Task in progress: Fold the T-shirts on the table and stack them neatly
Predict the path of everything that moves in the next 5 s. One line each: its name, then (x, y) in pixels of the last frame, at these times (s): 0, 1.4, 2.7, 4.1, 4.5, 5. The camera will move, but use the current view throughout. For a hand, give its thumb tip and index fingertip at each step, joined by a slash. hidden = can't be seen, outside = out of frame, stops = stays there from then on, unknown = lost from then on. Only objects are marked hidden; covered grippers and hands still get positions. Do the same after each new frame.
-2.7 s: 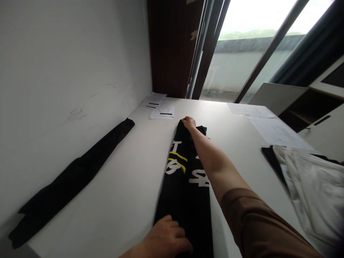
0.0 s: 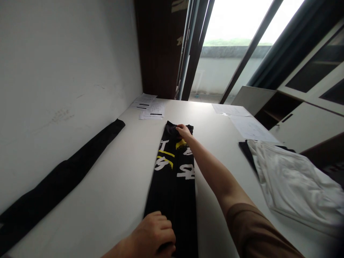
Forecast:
black T-shirt with white and yellow print: (174, 176) (174, 175) (175, 177) (175, 186) (179, 187) (181, 178)
left hand: (173, 247)/(170, 244) (172, 248)/(174, 249) (168, 232)/(177, 213) (145, 225)/(164, 220) (151, 227)/(166, 206) (159, 205)/(171, 190)
right hand: (176, 128)/(176, 127) (181, 131)/(178, 129) (172, 146)/(170, 138) (189, 238)/(172, 219) (195, 226)/(180, 217) (196, 194)/(188, 198)

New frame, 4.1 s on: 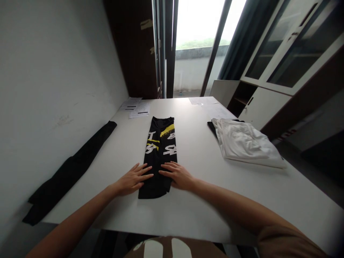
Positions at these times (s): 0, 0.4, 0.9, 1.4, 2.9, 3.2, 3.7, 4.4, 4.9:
black T-shirt with white and yellow print: (160, 154) (161, 153) (162, 147) (166, 166) (165, 160) (166, 160) (165, 161) (165, 160) (167, 159)
left hand: (142, 182)/(154, 175) (146, 182)/(154, 166) (150, 169)/(158, 158) (153, 193)/(157, 197) (163, 152)/(163, 144) (161, 146)/(158, 139) (155, 143)/(152, 136) (159, 142)/(156, 133) (154, 142)/(155, 137)
right hand: (172, 182)/(159, 174) (173, 171)/(163, 169) (171, 153)/(168, 159) (181, 190)/(186, 196) (165, 147)/(166, 140) (169, 146)/(173, 139) (170, 146)/(173, 139) (172, 147)/(168, 139) (176, 143)/(172, 137)

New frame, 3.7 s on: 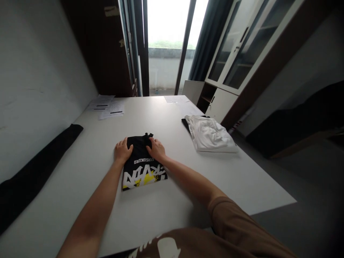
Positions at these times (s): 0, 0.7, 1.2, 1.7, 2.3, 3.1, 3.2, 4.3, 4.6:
black T-shirt with white and yellow print: (143, 162) (143, 161) (145, 159) (150, 149) stops
left hand: (132, 145)/(127, 137) (136, 143)/(132, 134) (129, 144)/(131, 138) (163, 167)/(165, 157) (166, 181)/(171, 168) (169, 189)/(175, 175) (168, 190)/(174, 175) (158, 163)/(154, 149) (157, 163)/(154, 151)
right hand: (147, 146)/(150, 138) (150, 147)/(145, 139) (153, 142)/(149, 136) (158, 136)/(153, 132) (154, 138)/(154, 132) (147, 140)/(144, 135) (148, 138)/(146, 133) (156, 134)/(158, 129) (154, 142)/(152, 135)

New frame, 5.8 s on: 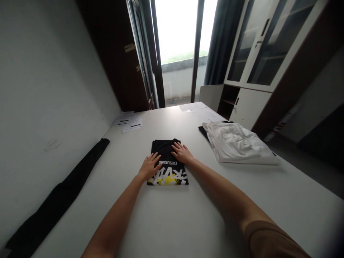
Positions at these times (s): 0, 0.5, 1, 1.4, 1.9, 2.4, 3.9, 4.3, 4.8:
black T-shirt with white and yellow print: (167, 163) (168, 163) (167, 163) (165, 163) (166, 163) (166, 165) (232, 141) (239, 143) (234, 143)
left hand: (161, 165)/(161, 156) (154, 156)/(155, 151) (153, 158)/(154, 153) (153, 159)/(155, 155) (153, 160)/(157, 156) (156, 162)/(160, 159) (158, 160)/(161, 159) (139, 162)/(142, 159) (77, 184)/(70, 186)
right hand: (172, 152)/(172, 145) (168, 169)/(164, 161) (177, 156)/(181, 153) (177, 157)/(177, 154) (175, 156)/(172, 151) (175, 154)/(170, 149) (244, 130)/(246, 128) (218, 140)/(221, 135) (213, 144)/(212, 141)

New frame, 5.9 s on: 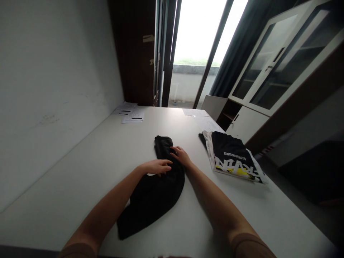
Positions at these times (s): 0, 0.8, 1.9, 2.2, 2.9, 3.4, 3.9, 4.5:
black Nike T-shirt: (160, 185) (161, 192) (161, 191) (163, 190) (154, 175) (156, 178) (154, 177) (149, 162)
left hand: (170, 170)/(173, 164) (165, 190)/(166, 195) (152, 156)/(157, 154) (154, 154)/(155, 151) (133, 147)/(135, 145) (155, 157)/(156, 155) (143, 154)/(141, 154) (147, 156)/(150, 155)
right hand: (171, 153)/(170, 148) (170, 154)/(169, 150) (161, 160)/(163, 160) (164, 152)/(166, 156) (188, 144)/(187, 147) (166, 155)/(170, 157) (171, 149)/(172, 152) (181, 146)/(183, 142)

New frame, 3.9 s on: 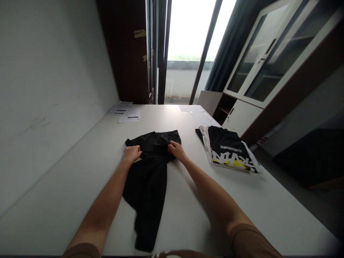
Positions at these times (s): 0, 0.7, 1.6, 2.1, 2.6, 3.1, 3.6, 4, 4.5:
black Nike T-shirt: (150, 174) (143, 160) (151, 165) (162, 173) (164, 173) (161, 169) (162, 168) (159, 169) (155, 175)
left hand: (141, 152)/(139, 153) (146, 154)/(148, 153) (158, 178)/(156, 175) (178, 171)/(182, 173) (150, 154)/(147, 155) (141, 151)/(137, 149) (152, 156)/(152, 148) (145, 162)/(142, 152) (139, 164)/(138, 157)
right hand: (168, 145)/(170, 149) (178, 141)/(181, 138) (178, 146)/(177, 141) (179, 144)/(179, 141) (178, 146)/(179, 141) (179, 146)/(180, 142) (171, 149)/(170, 144) (168, 155)/(170, 147) (167, 161)/(169, 152)

